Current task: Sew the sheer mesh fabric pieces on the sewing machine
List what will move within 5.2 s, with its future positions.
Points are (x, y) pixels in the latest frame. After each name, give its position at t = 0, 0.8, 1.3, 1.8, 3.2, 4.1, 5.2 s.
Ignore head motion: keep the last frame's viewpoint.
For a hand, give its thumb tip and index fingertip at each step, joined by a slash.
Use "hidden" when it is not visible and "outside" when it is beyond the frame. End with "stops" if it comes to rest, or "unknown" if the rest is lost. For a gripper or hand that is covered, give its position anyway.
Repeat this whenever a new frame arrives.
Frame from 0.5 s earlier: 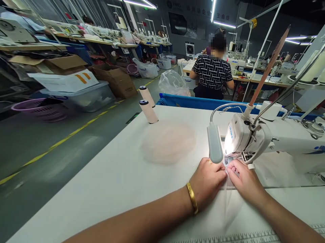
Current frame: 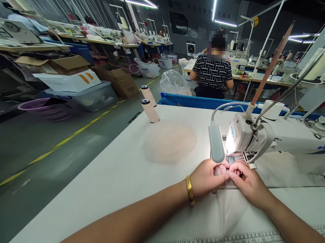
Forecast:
sheer pale pink mesh piece: (226, 198) (225, 196) (226, 192) (229, 182) (230, 168) (230, 181) (229, 176)
left hand: (232, 177)/(230, 173) (223, 173)/(221, 172) (225, 173)/(224, 180) (227, 179)/(227, 174) (222, 170)/(225, 173) (225, 184)/(227, 188) (222, 178)/(224, 184)
right hand: (231, 172)/(230, 178) (229, 170)/(230, 175) (233, 171)/(228, 175) (235, 169)/(228, 165) (239, 169)/(235, 173) (238, 187)/(237, 193) (239, 180)/(233, 186)

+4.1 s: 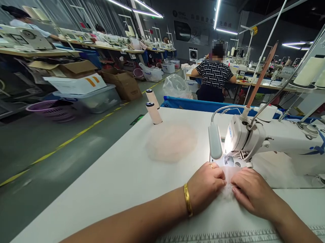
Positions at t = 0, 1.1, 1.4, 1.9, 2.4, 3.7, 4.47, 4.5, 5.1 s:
sheer pale pink mesh piece: (228, 181) (227, 176) (226, 176) (226, 174) (226, 169) (226, 178) (228, 175) stops
left hand: (223, 184)/(225, 189) (220, 178)/(222, 185) (216, 181)/(220, 185) (217, 176)/(222, 181) (218, 169)/(221, 175) (219, 179)/(218, 186) (224, 177)/(223, 180) (224, 176)/(223, 179) (222, 182)/(221, 186)
right hand: (235, 187)/(235, 192) (236, 180)/(231, 186) (239, 183)/(228, 183) (240, 179)/(229, 179) (240, 174)/(229, 172) (241, 177)/(237, 186) (242, 175)/(231, 174) (242, 174)/(231, 173) (232, 187)/(228, 187)

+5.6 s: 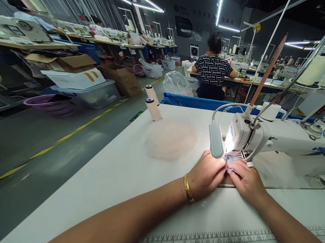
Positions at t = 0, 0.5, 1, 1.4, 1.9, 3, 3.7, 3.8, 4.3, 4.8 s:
sheer pale pink mesh piece: (228, 166) (225, 172) (226, 167) (226, 161) (224, 160) (209, 193) (221, 191) (222, 191) (224, 194) (224, 194)
left hand: (224, 168)/(224, 174) (222, 185)/(223, 190) (220, 174)/(222, 178) (221, 165)/(219, 171) (221, 166)/(219, 159) (217, 171)/(212, 171) (224, 172)/(219, 176) (224, 173)/(222, 178) (224, 174)/(212, 177) unknown
right hand: (232, 169)/(226, 171) (232, 180)/(226, 184) (235, 173)/(227, 174) (233, 169)/(226, 160) (235, 169)/(227, 162) (226, 183)/(230, 188) (228, 175)/(230, 180) (227, 174)/(227, 174) (230, 172)/(230, 179) (229, 173)/(229, 181)

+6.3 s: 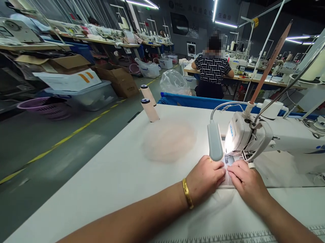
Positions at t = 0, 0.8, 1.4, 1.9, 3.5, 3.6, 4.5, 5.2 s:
sheer pale pink mesh piece: (225, 186) (224, 177) (227, 168) (227, 173) (226, 165) (226, 165) (227, 171) (227, 168)
left hand: (224, 173)/(223, 177) (223, 173)/(222, 171) (219, 172)/(224, 171) (220, 175)/(221, 180) unknown
right hand: (233, 171)/(226, 173) (237, 171)/(228, 168) (233, 170)/(228, 173) (232, 178)/(232, 189) (234, 170)/(226, 168) (235, 169)/(227, 165) (239, 178)/(226, 178) (242, 175)/(228, 172)

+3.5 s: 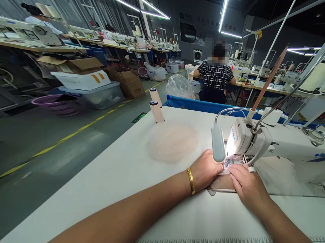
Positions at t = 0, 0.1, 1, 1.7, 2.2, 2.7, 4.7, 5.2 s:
sheer pale pink mesh piece: hidden hidden hidden hidden hidden hidden (238, 192) (231, 197)
right hand: (235, 174)/(227, 172) (235, 174)/(227, 169) (239, 183)/(226, 182) (242, 180)/(228, 177) (241, 179)/(227, 173) (239, 175)/(228, 165) (242, 224)/(237, 210) (248, 193)/(242, 194)

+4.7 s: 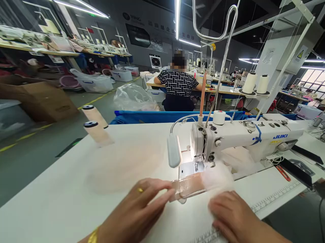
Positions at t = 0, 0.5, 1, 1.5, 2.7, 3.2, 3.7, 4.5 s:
sheer pale pink mesh piece: (206, 192) (201, 200) (212, 191) (200, 204) (199, 212) (196, 212) stops
left hand: (165, 203)/(180, 199) (181, 223)/(191, 225) (189, 219)/(200, 206) (178, 223)/(178, 237) (197, 190)/(192, 191) (198, 187)/(192, 191) (199, 187)/(193, 189) (199, 186)/(191, 188)
right hand: (213, 220)/(207, 209) (216, 189)/(212, 192) (243, 154)/(243, 154) (216, 187)/(211, 184) (199, 189)/(201, 187) (198, 188)/(203, 190) (199, 183)/(200, 187) (200, 183)/(201, 189)

